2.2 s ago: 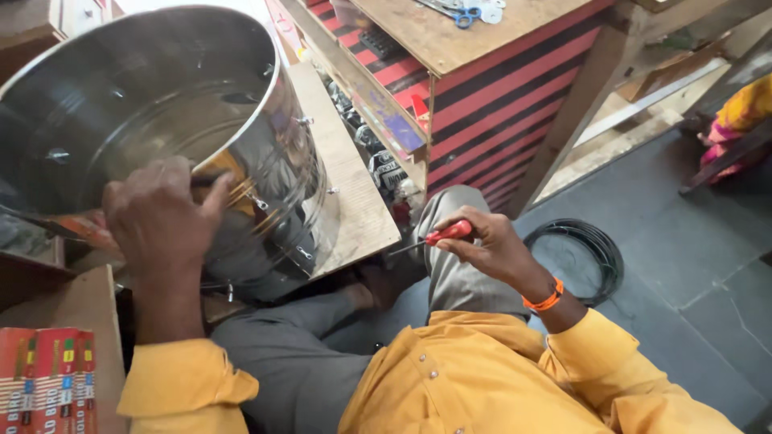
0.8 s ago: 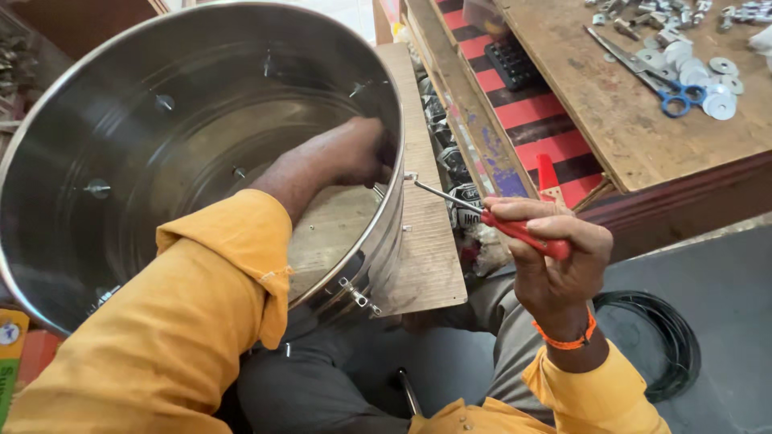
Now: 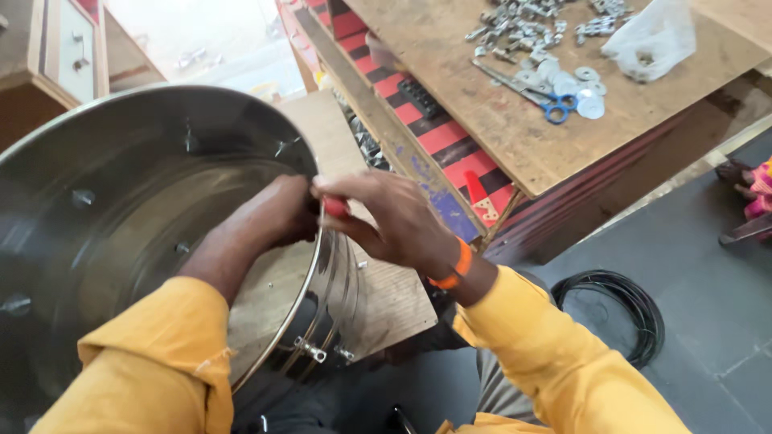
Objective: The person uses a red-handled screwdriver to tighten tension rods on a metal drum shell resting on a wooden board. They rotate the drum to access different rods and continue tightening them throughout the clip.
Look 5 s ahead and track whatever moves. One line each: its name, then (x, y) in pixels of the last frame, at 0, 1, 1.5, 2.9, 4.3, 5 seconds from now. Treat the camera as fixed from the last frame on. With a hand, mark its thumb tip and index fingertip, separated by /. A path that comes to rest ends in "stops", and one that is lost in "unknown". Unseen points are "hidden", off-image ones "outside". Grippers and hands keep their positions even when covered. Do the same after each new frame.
red-handled screwdriver: (334, 207) (373, 277) (361, 164) (376, 284) (355, 169) (354, 211)
left hand: (320, 221)/(320, 219) (329, 228)/(328, 220) (331, 226)/(333, 221) (327, 226)/(323, 217) (336, 224)/(329, 216) (319, 184)/(321, 205)
right hand: (326, 220)/(325, 186) (386, 359)/(388, 303) (331, 115)/(338, 105) (377, 350)/(398, 326) (363, 143)/(339, 123) (357, 219)/(349, 199)

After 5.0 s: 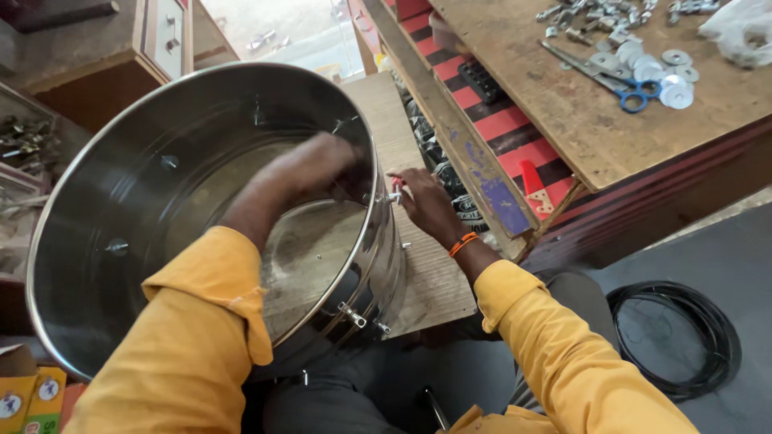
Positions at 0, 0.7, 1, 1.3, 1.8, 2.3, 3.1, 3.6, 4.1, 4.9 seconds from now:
shiny metal drum shell: (211, 229) (209, 223) (205, 226) (202, 232) (210, 220) (232, 217) (204, 224) (212, 215) (211, 217) (222, 214)
red-handled screwdriver: (397, 187) (399, 208) (402, 244) (408, 253) (407, 246) (410, 226) (386, 148) (383, 141) (397, 196) (400, 241)
left hand: (364, 158)/(365, 178) (387, 174)/(379, 185) (387, 171)/(384, 180) (390, 167)/(381, 176) (390, 146)/(374, 168) (375, 126)/(370, 178) (363, 133)/(365, 155) (385, 163)/(371, 175) (385, 165)/(370, 175) (379, 144)/(376, 176)
right hand: (400, 195)/(392, 175) (401, 218)/(407, 214) (402, 269)/(408, 277) (413, 289)/(414, 311) (401, 317)/(399, 313) (391, 249)/(418, 209) (363, 87)/(357, 88) (367, 91)/(360, 88) (392, 174)/(381, 177) (404, 271)/(403, 287)

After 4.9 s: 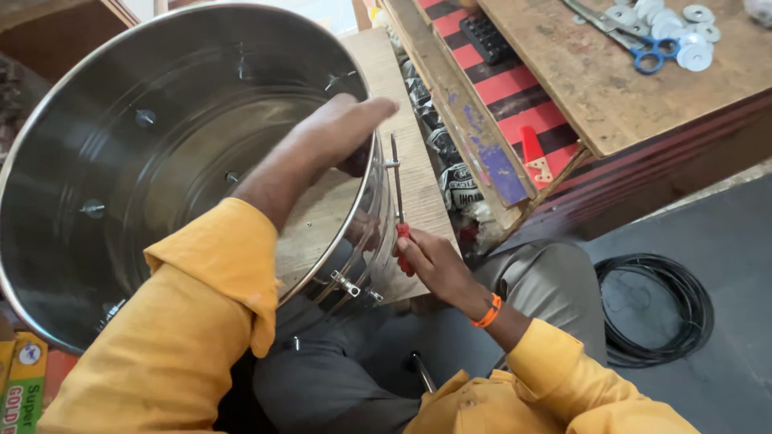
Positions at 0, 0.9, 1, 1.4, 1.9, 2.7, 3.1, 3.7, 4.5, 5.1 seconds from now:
red-handled screwdriver: (399, 211) (402, 221) (403, 222) (402, 223) (407, 221) (389, 106) (386, 110) (398, 143) (403, 166) (412, 204)
left hand: (382, 105)/(376, 141) (370, 174)/(380, 173) (371, 175)/(380, 175) (374, 173)/(383, 169) (378, 178)/(386, 174) (374, 175)/(385, 172) (373, 177)/(376, 176) (376, 174)/(383, 173) (385, 180)/(386, 183) (383, 190)/(388, 193)
right hand: (403, 242)/(401, 258) (407, 254)/(405, 266) (407, 255)/(407, 270) (411, 283)/(396, 249) (397, 277)/(403, 248) (361, 37)/(375, 55) (362, 36)/(376, 66) (391, 109)/(384, 118) (409, 170)/(401, 164) (419, 218)/(414, 227)

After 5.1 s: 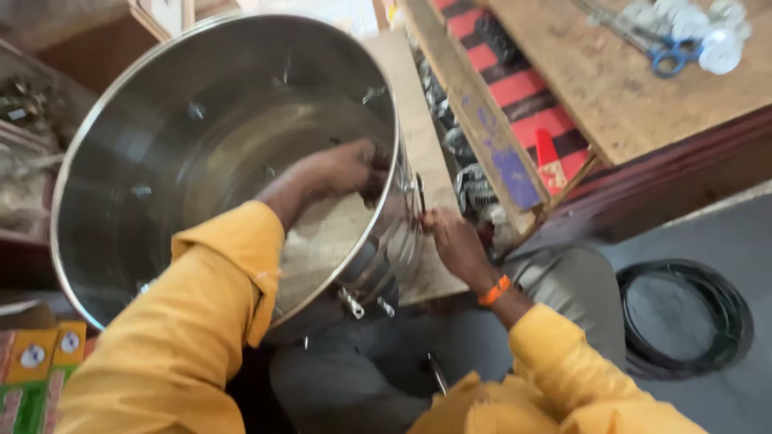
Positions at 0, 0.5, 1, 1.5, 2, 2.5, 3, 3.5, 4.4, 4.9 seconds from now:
shiny metal drum shell: (233, 181) (205, 201) (202, 184) stops
red-handled screwdriver: (422, 203) (389, 170) (397, 173) (400, 176) (402, 176) (400, 178) (399, 199) (408, 217) (378, 166) (360, 96)
left hand: (392, 190)/(397, 192) (355, 153)/(355, 153) (351, 117)/(357, 137) (394, 121)/(371, 145) (370, 148)/(370, 152) (364, 153)/(367, 152) (365, 154)/(367, 158) (369, 150)/(374, 149) stops
right hand: (429, 217)/(425, 225) (394, 186)/(392, 187) (397, 187)/(398, 188) (398, 188)/(397, 188) (400, 187)/(399, 189) (399, 190)/(397, 194) (401, 215)/(402, 234) (406, 293)/(408, 277) (361, 179)/(374, 154) (332, 17)/(355, 45)

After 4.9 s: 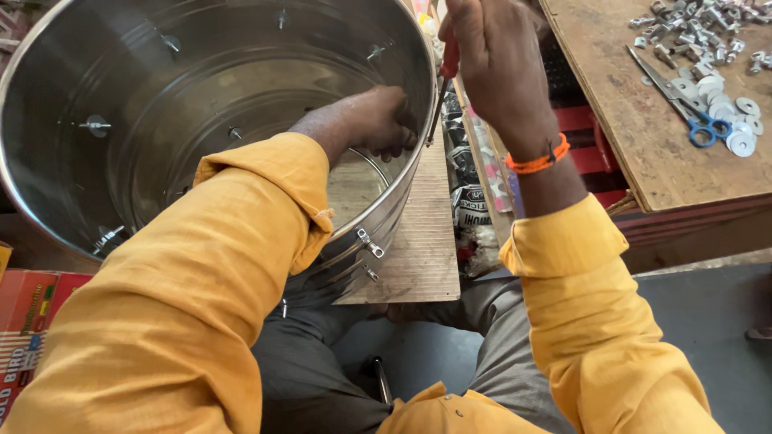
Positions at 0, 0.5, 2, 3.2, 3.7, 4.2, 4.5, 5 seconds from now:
shiny metal drum shell: (220, 121) (220, 121) (262, 160) (262, 144) stops
red-handled screwdriver: (444, 82) (436, 56) hidden hidden hidden (551, 210) (465, 211) (431, 183)
left hand: (411, 140)/(408, 146) (407, 139)/(404, 144) (331, 230)/(276, 245) (412, 141)/(406, 123) (412, 141)/(407, 126) (338, 99)/(321, 77) (154, 293)/(162, 274) (286, 346)/(292, 335)
right hand: outside/(453, 32) outside/(441, 16) unknown

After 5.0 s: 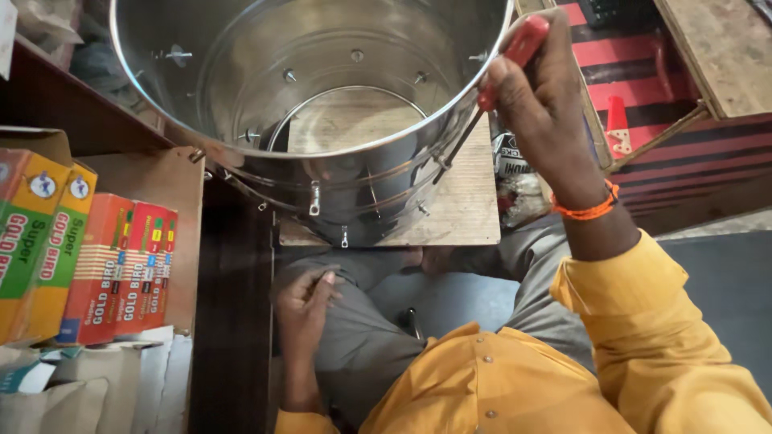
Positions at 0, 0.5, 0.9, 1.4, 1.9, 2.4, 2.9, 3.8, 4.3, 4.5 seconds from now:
shiny metal drum shell: (314, 96) (314, 96) (309, 50) (330, 88) (369, 131) (361, 110) (373, 71) (379, 66) (353, 73) (363, 84)
red-handled screwdriver: (490, 94) (427, 123) (319, 171) (399, 145) (657, 205) (509, 215) (482, 214) (520, 233) (602, 227) (613, 229)
left hand: (329, 277)/(335, 269) (381, 268)/(387, 263) (365, 255)/(376, 254) (360, 263)/(370, 259) (198, 236)/(211, 224) (324, 114)/(305, 114) (453, 94)/(417, 90) (370, 150)/(317, 137) (516, 86)/(478, 97) (532, 41)/(490, 43)
right hand: (490, 57)/(508, 52) (423, 161)/(412, 111) (333, 182)/(367, 172) (383, 176)/(419, 159) (653, 151)/(637, 159) (494, 214)/(489, 195) (470, 215)/(463, 216) (513, 244)/(506, 229) (583, 231)/(583, 216) (631, 215)/(643, 189)

